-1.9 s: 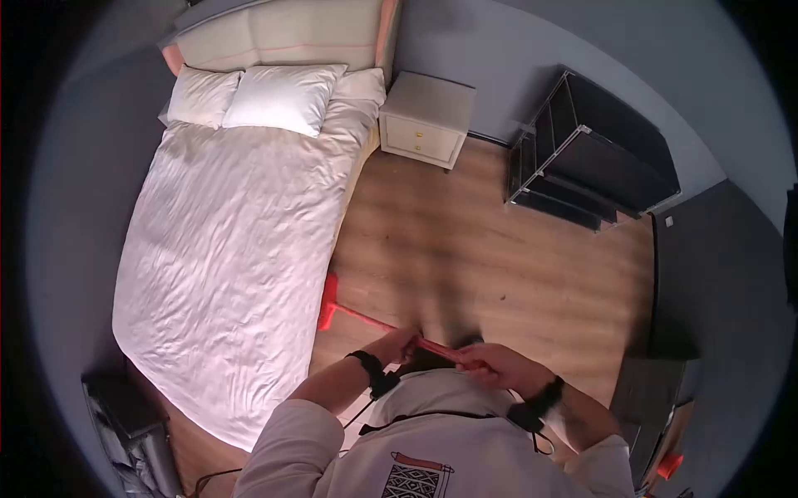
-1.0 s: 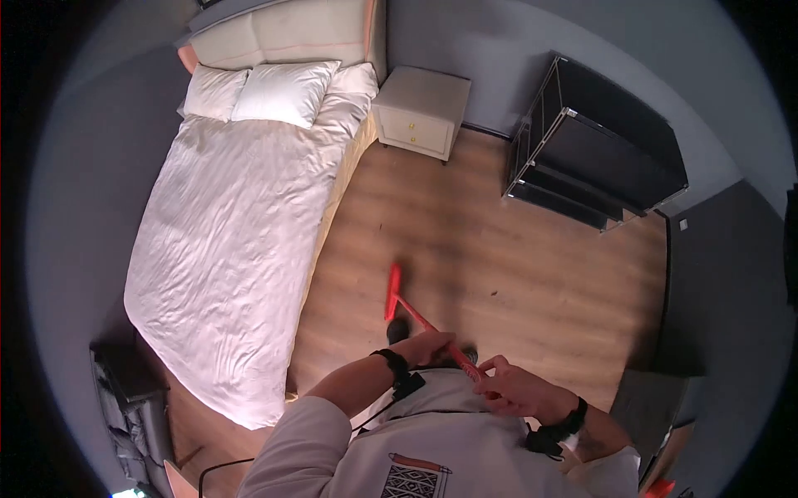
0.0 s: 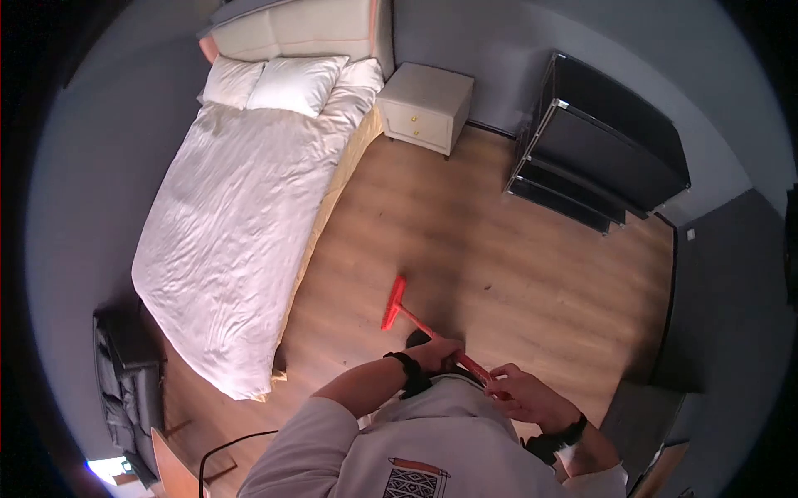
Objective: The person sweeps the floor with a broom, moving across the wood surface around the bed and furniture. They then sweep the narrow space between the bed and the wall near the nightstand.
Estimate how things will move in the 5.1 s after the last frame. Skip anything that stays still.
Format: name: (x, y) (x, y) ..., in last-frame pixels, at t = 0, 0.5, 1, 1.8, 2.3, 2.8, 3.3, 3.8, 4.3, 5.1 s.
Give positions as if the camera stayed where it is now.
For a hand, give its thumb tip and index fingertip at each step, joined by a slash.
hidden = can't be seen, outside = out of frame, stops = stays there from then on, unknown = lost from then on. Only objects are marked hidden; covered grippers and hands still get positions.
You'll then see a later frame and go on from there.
red broom: (421, 326) (396, 280) (428, 292) (439, 283) (477, 335) (511, 327) (550, 373) (580, 356) (603, 340) (639, 327)
left hand: (461, 347)/(458, 352) (430, 308)/(427, 313) (465, 339)/(457, 340) (460, 325)/(452, 326) (490, 379)/(483, 379) (513, 365)/(508, 369) (528, 401)/(525, 402) (563, 382)/(559, 386) (589, 382)/(585, 387) (621, 354)/(617, 352)
right hand: (492, 386)/(493, 377) (457, 338)/(452, 336) (483, 368)/(482, 367) (467, 364)/(469, 363) (500, 427)/(503, 421) (528, 423)/(529, 412) (584, 444)/(583, 452) (594, 438)/(594, 436) (627, 403)/(626, 401) (653, 354)/(651, 362)

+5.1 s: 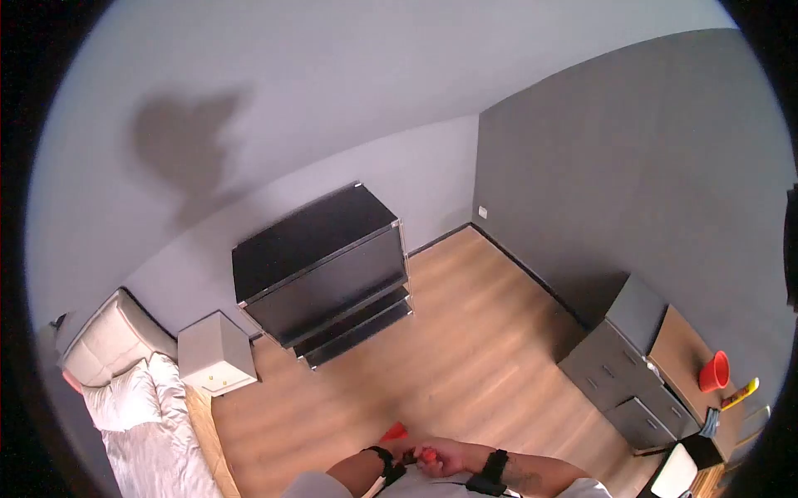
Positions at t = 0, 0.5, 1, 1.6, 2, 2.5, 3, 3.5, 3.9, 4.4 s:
red broom: (397, 432) (418, 452) (461, 428) (542, 414) (525, 396) (572, 401) (546, 378) (552, 375) (549, 351) (580, 349)
left hand: (427, 448)/(420, 452) (451, 464)/(445, 469) (479, 438)/(478, 444) (549, 430)/(548, 434) (528, 410)/(528, 420) (575, 415)/(574, 420) (556, 401)/(554, 402) (570, 405)/(567, 408) (561, 377)/(556, 379) (586, 380)/(583, 381)
right hand: (414, 451)/(423, 457) (461, 478)/(471, 477) (513, 466)/(515, 465) (582, 436)/(587, 434) (568, 426)/(572, 428) (607, 419)/(612, 420) (585, 410)/(583, 413) (596, 404)/(594, 405) (585, 380)/(582, 382) (612, 365)/(613, 368)

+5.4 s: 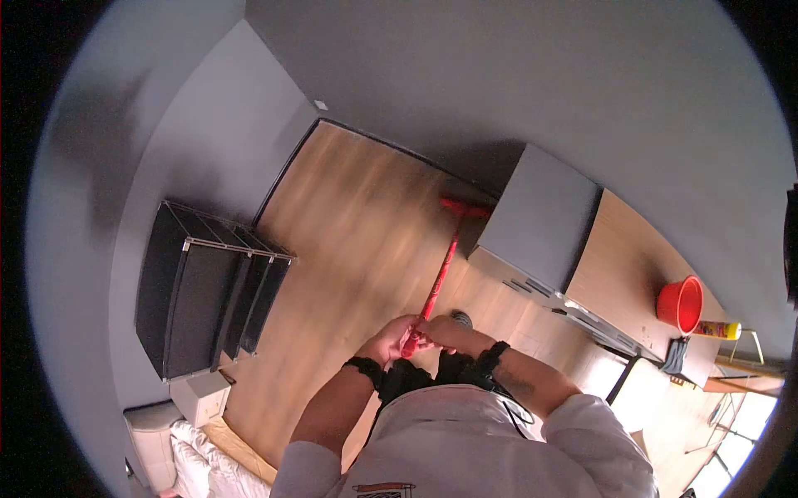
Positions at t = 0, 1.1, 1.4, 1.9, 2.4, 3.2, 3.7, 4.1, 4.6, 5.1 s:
red broom: (443, 273) (419, 364) (442, 380) (452, 410) (473, 395) (464, 411) (443, 450) (426, 477) (458, 454) (475, 489)
left hand: (422, 317)/(429, 323) (431, 448)/(429, 445) (452, 448)/(452, 449) (461, 489)/(462, 491) (469, 468)/(472, 467) (467, 489)/(466, 476) outside outside outside outside
right hand: (422, 326)/(429, 339) (428, 402)/(427, 398) (456, 401)/(452, 398) (456, 434)/(456, 434) (461, 423)/(466, 426) (456, 430)/(462, 432) (429, 454)/(433, 459) (428, 470)/(432, 472) (447, 452)/(451, 454) (458, 492)/(468, 494)

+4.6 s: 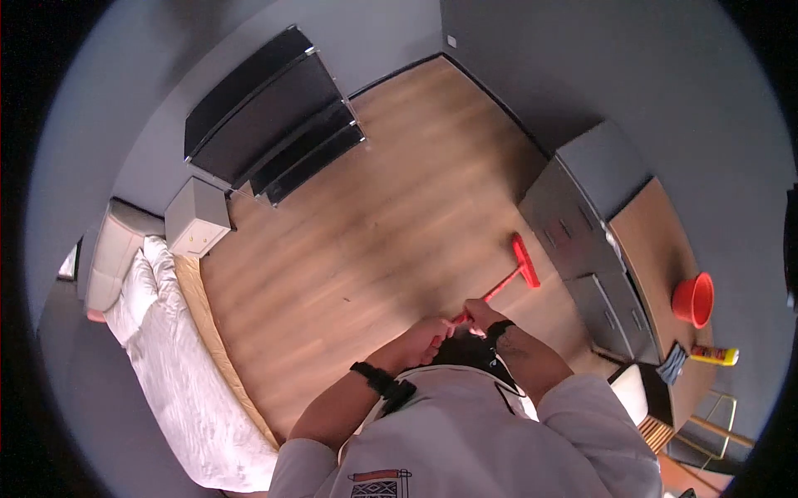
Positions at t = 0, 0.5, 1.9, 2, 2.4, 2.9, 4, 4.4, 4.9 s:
red broom: (494, 291) (511, 325) (562, 339) (566, 339) (522, 352) (462, 352) (345, 377) (321, 401) (297, 365)
left hand: (445, 338)/(451, 335) (482, 416)/(486, 411) (540, 422)/(536, 422) (534, 413)/(530, 413) (481, 422)/(476, 422) (427, 444)/(428, 443) (337, 456)/(334, 453) (314, 483)/(314, 475) (314, 449)/(310, 441)
right hand: (466, 311)/(470, 314) (472, 348)/(482, 357) (520, 358)/(527, 366) (524, 356)/(530, 364) (478, 369)/(484, 375) (436, 372)/(443, 379) (350, 391)/(356, 396) (335, 416)/(340, 419) (312, 380)/(317, 385)

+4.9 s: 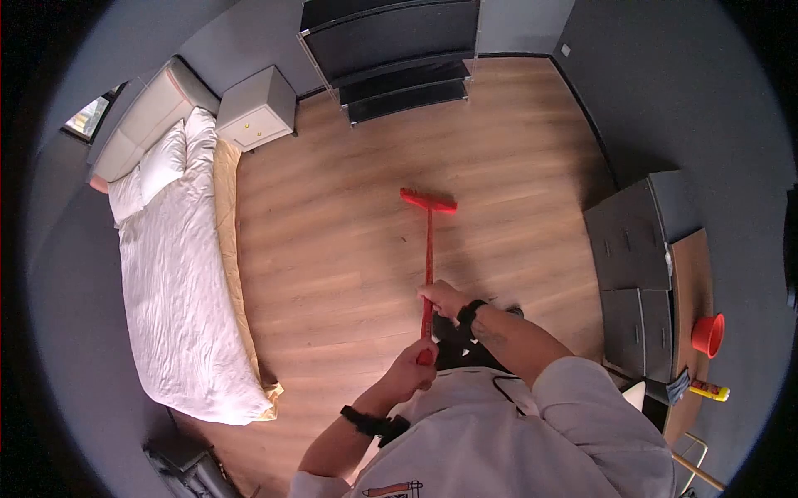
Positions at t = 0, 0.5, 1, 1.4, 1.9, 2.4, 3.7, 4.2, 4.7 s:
red broom: (429, 266) (420, 313) (477, 344) (512, 368) (562, 371) (485, 389) (355, 358) (347, 363) (342, 310)
left hand: (438, 377)/(435, 364) (421, 414)/(422, 400) (472, 441)/(470, 442) (498, 458)/(496, 459) (511, 463)/(510, 456) (427, 451)/(422, 446) (348, 435)/(351, 431) (323, 437)/(322, 435) (355, 398)/(346, 395)
right hand: (419, 295)/(424, 301) (405, 342)/(411, 346) (447, 365)/(455, 370) (466, 390)/(473, 392) (516, 384)/(521, 392) (440, 390)/(450, 397) (360, 369)/(363, 377) (350, 366)/(356, 370) (352, 331)/(357, 336)

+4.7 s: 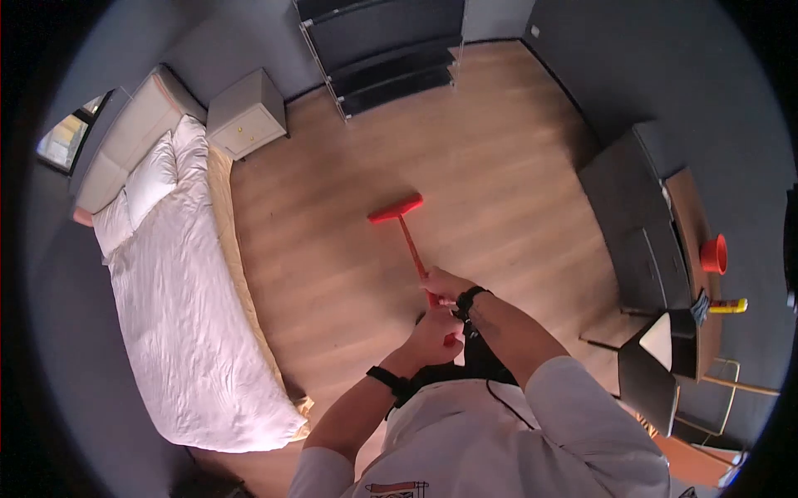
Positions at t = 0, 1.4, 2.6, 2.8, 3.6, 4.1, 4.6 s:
red broom: (416, 259) (464, 382) (374, 402) (324, 399) (271, 323) (266, 375) (240, 370)
left hand: (458, 343)/(449, 341) (466, 477)/(463, 470) (329, 468)/(322, 460) (289, 470)/(282, 460) (290, 399)/(288, 400) (297, 456)/(292, 450) (270, 448)/(270, 443)
right hand: (420, 288)/(425, 293) (448, 414)/(449, 409) (350, 404)/(355, 412) (316, 408)/(323, 416) (295, 349)/(297, 355) (298, 407)/(303, 413) (271, 388)/(276, 394)

